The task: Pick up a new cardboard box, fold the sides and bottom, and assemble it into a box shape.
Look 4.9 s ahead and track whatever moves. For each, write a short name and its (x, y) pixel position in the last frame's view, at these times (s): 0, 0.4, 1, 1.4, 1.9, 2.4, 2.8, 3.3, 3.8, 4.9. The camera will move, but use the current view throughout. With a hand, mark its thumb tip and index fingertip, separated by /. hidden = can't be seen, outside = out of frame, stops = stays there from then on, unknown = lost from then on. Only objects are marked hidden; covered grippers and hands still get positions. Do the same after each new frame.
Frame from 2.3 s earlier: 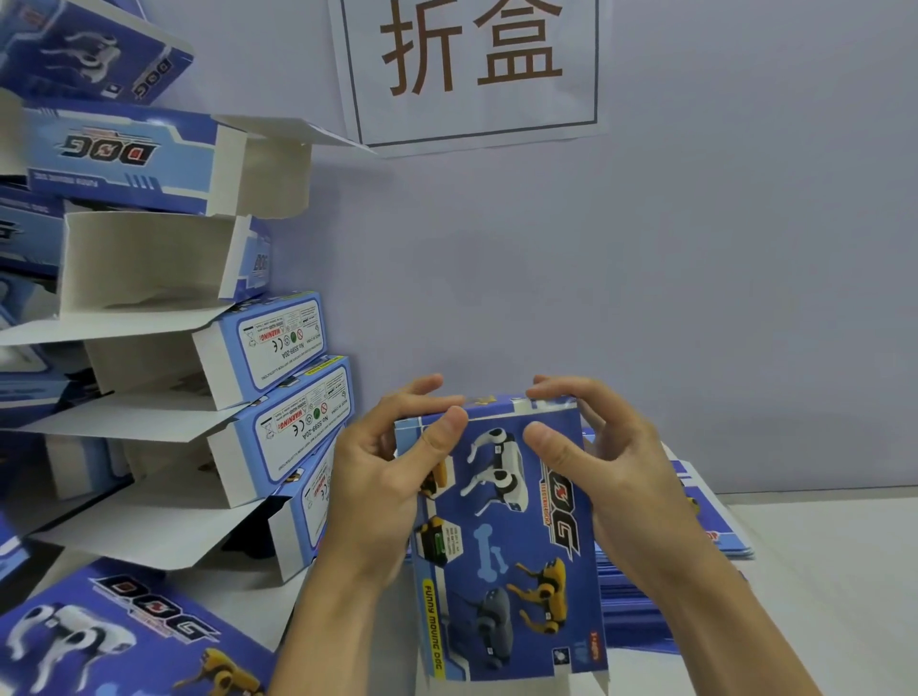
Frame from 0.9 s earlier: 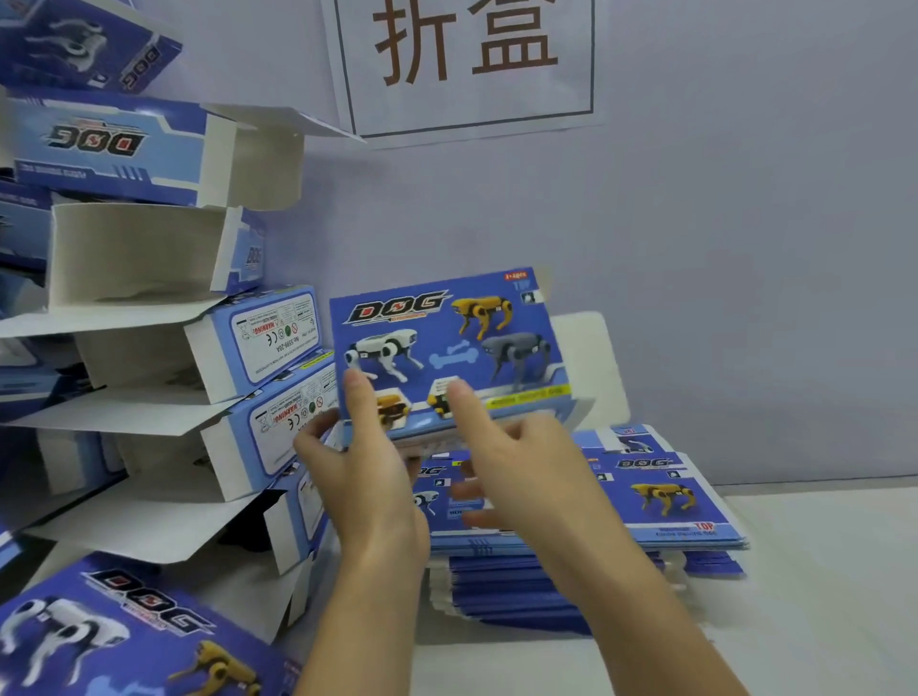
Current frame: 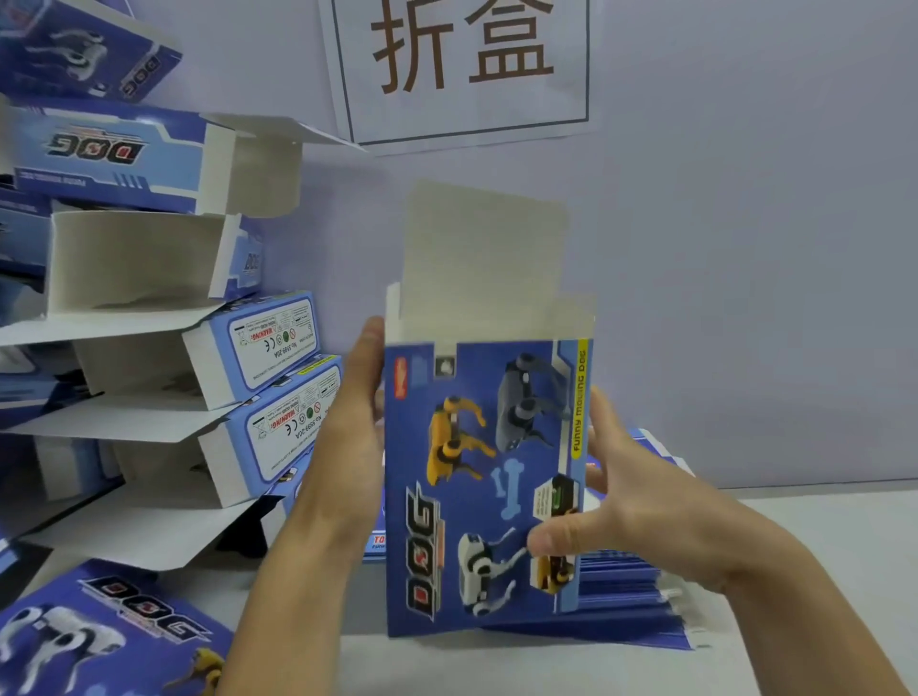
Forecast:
blue robot dog cardboard box: (488, 481) (477, 528) (509, 575) (499, 589) (501, 578) (495, 590) (501, 596) (504, 589) (501, 590) (483, 615)
left hand: (388, 332)/(460, 334) (399, 388)/(438, 412) (427, 422)/(444, 453) (389, 435)/(386, 493) (397, 442)/(397, 482) (378, 461)/(393, 506) (387, 468)/(410, 508) (374, 452)/(407, 505) (392, 435)/(417, 488) (455, 424)/(478, 419)
right hand: (518, 547)/(540, 371) (527, 582)/(524, 413) (551, 650)/(547, 498) (532, 657)/(539, 471) (577, 412)/(556, 451) (603, 440)/(558, 431) (603, 449)/(573, 423) (589, 469)/(575, 469) (608, 466)/(578, 429) (583, 402)/(569, 430)

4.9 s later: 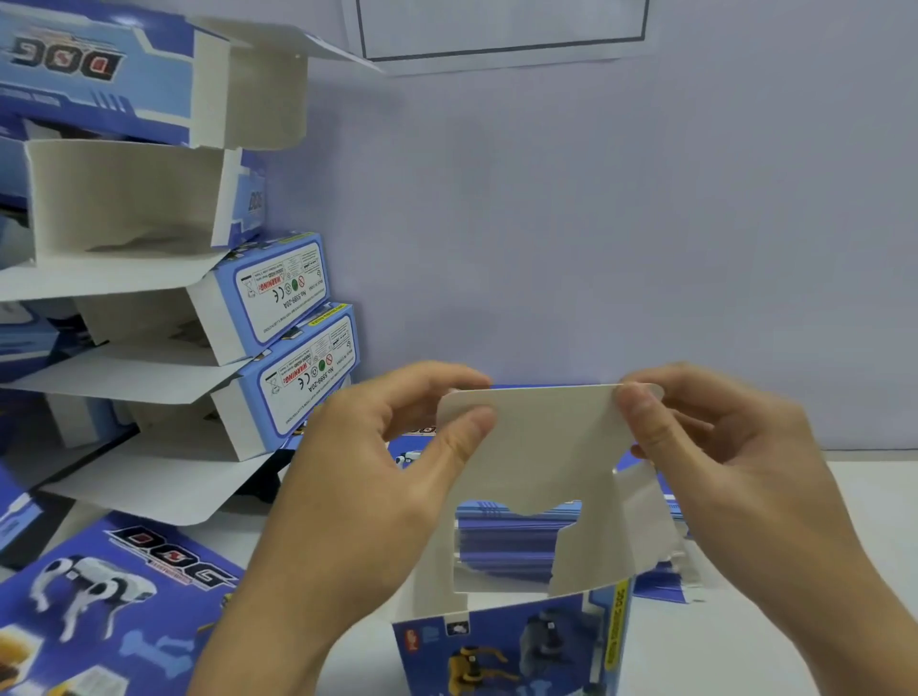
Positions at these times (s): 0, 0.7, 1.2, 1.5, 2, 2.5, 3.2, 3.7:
blue robot dog cardboard box: (514, 610) (530, 629) (532, 630) (513, 635) (513, 635) (542, 591) (506, 466) (497, 479)
left hand: (492, 417)/(512, 405) (511, 405)/(524, 385) (495, 423)/(491, 357) (492, 440)/(500, 381) (483, 439)/(516, 421) (422, 366)/(432, 325) (511, 467)/(463, 399) (453, 415)/(432, 362)
right hand: (628, 393)/(606, 418) (639, 400)/(626, 378) (617, 412)/(602, 373) (616, 427)/(591, 364) (617, 429)/(600, 419) (674, 380)/(671, 336) (718, 378)/(658, 344) (567, 467)/(531, 397)

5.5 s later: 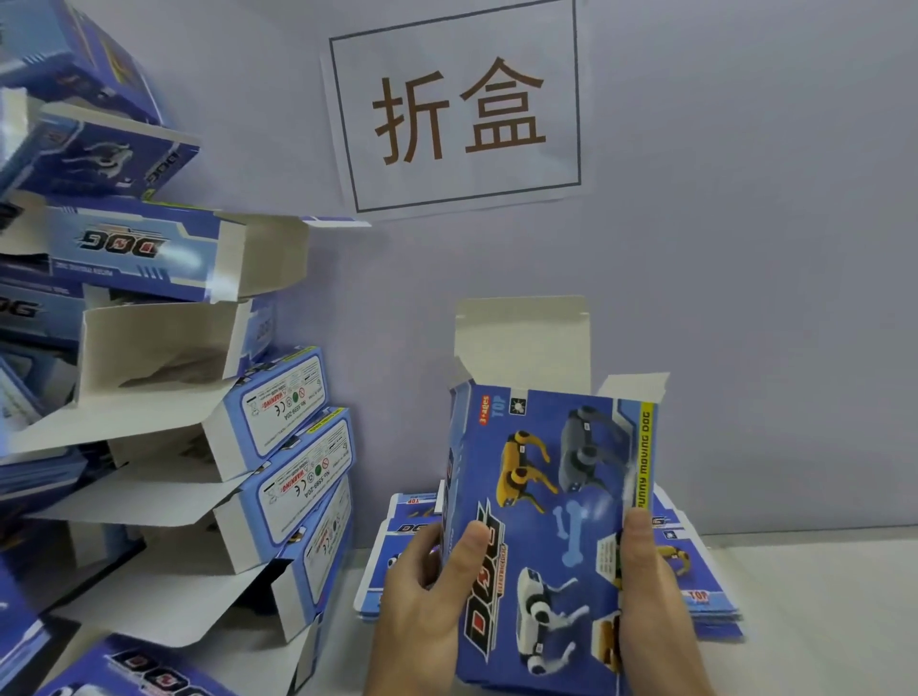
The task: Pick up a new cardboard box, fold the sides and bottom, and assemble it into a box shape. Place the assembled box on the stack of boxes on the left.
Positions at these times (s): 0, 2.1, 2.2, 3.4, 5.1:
blue robot dog cardboard box: (677, 557) (677, 557) (677, 557) (490, 445) (514, 524)
left hand: (479, 544)/(479, 517) (497, 439)/(495, 407) (488, 543)/(498, 496) (416, 485)/(424, 491) (545, 524)/(464, 445)
right hand: (622, 506)/(576, 532) (624, 563)/(581, 538) (607, 562)/(572, 546) (588, 560)/(582, 531) unknown

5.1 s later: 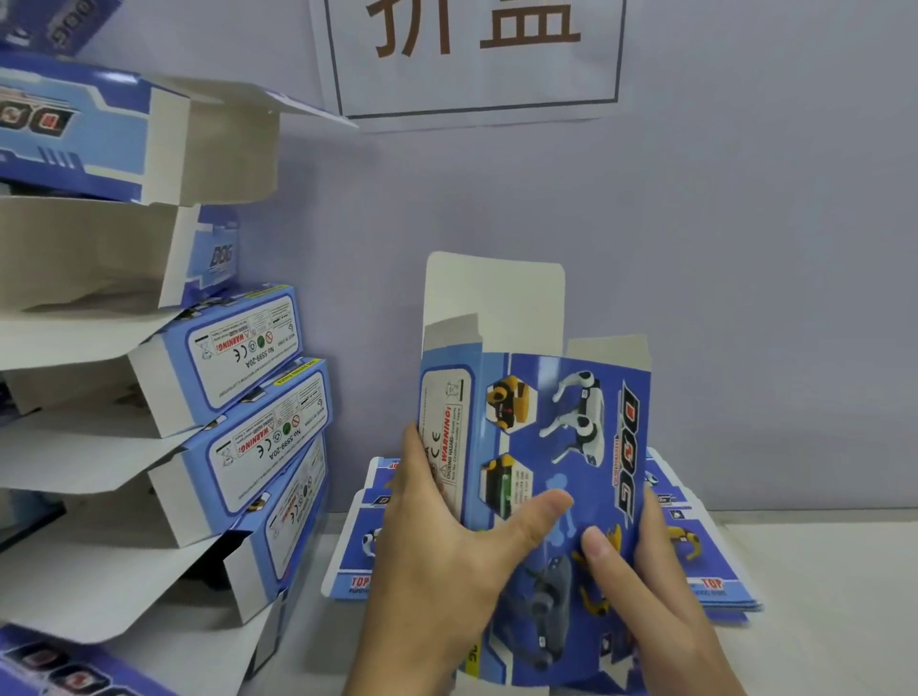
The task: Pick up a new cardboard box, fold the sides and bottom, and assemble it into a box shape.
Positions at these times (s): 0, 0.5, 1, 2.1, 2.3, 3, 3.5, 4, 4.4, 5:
blue robot dog cardboard box: (538, 509) (545, 524) (517, 532) (526, 558) (519, 558) (516, 564) (517, 571) (543, 592) stops
left hand: (577, 511)/(464, 407) (516, 506)/(500, 455) (479, 445)/(428, 393) (487, 433)/(443, 349) (503, 435)/(443, 354) (501, 431)/(464, 406) (517, 436)/(476, 406) (439, 426)/(448, 390) (457, 397)/(460, 362) (441, 414)/(468, 412)

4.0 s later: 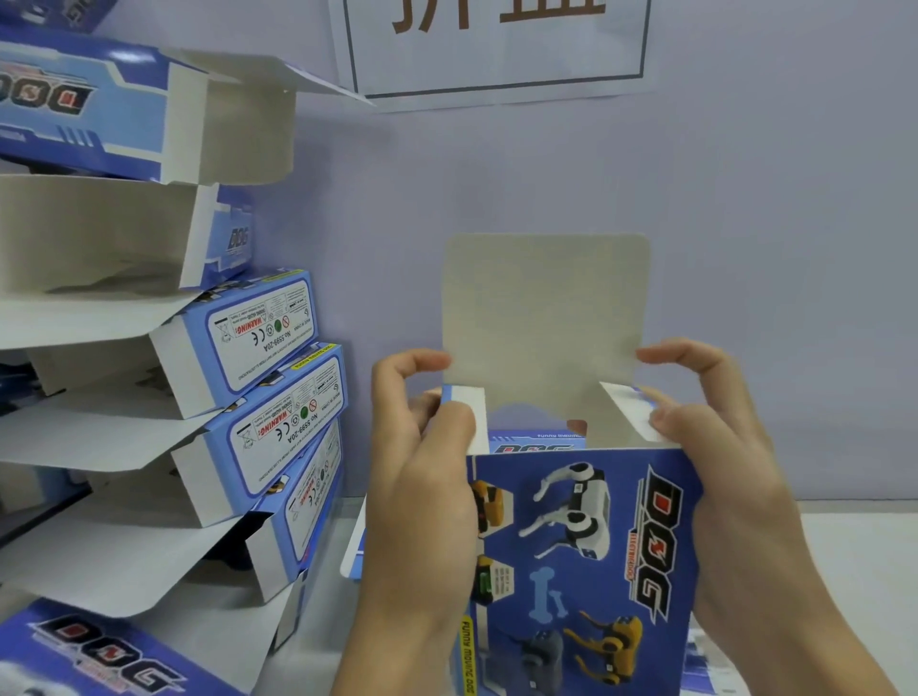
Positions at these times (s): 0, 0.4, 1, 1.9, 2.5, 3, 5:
blue robot dog cardboard box: (574, 574) (576, 571) (570, 574) (642, 519) (599, 609) (624, 656) (619, 568)
left hand: (462, 408)/(473, 371) (481, 378)/(486, 343) (466, 395)/(494, 393) (464, 406)/(498, 388) (440, 424)/(451, 412) (504, 479)/(515, 457) (522, 413)/(501, 386)
right hand: (648, 439)/(627, 384) (655, 418)/(620, 352) (641, 403)/(619, 394) (731, 388)/(742, 312) (573, 571)/(576, 603) (583, 482)/(566, 475) (667, 463)/(644, 407)

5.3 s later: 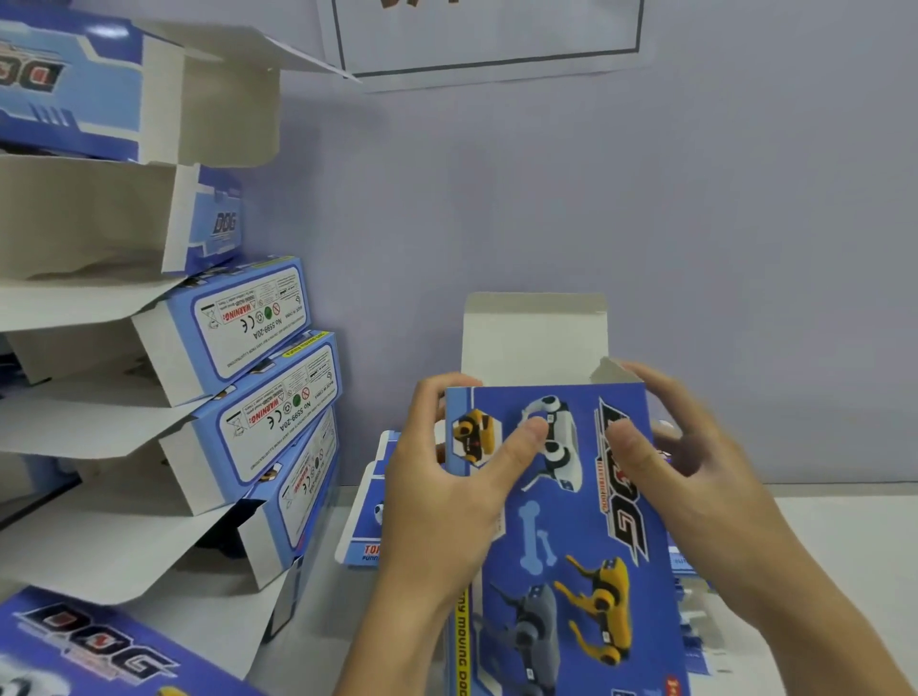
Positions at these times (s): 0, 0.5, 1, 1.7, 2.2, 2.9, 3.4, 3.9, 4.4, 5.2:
blue robot dog cardboard box: (562, 545) (569, 556) (563, 585) (559, 570) (553, 563) stops
left hand: (540, 423)/(498, 393) (534, 396)/(504, 417) (457, 417)/(463, 374) (483, 405)/(490, 408) (487, 415)/(498, 417) (509, 413)/(481, 415) (459, 394)/(492, 411) (486, 416)/(513, 421) (504, 428)/(502, 420) (534, 450)/(517, 427)
right hand: (623, 417)/(603, 358) (633, 370)/(574, 421) (597, 414)/(578, 396) (588, 404)/(575, 404) (599, 416)/(577, 418) (588, 420)/(571, 412) (593, 425)/(581, 435) (597, 423)/(600, 445) (606, 439)/(584, 427) (578, 455)/(573, 432)

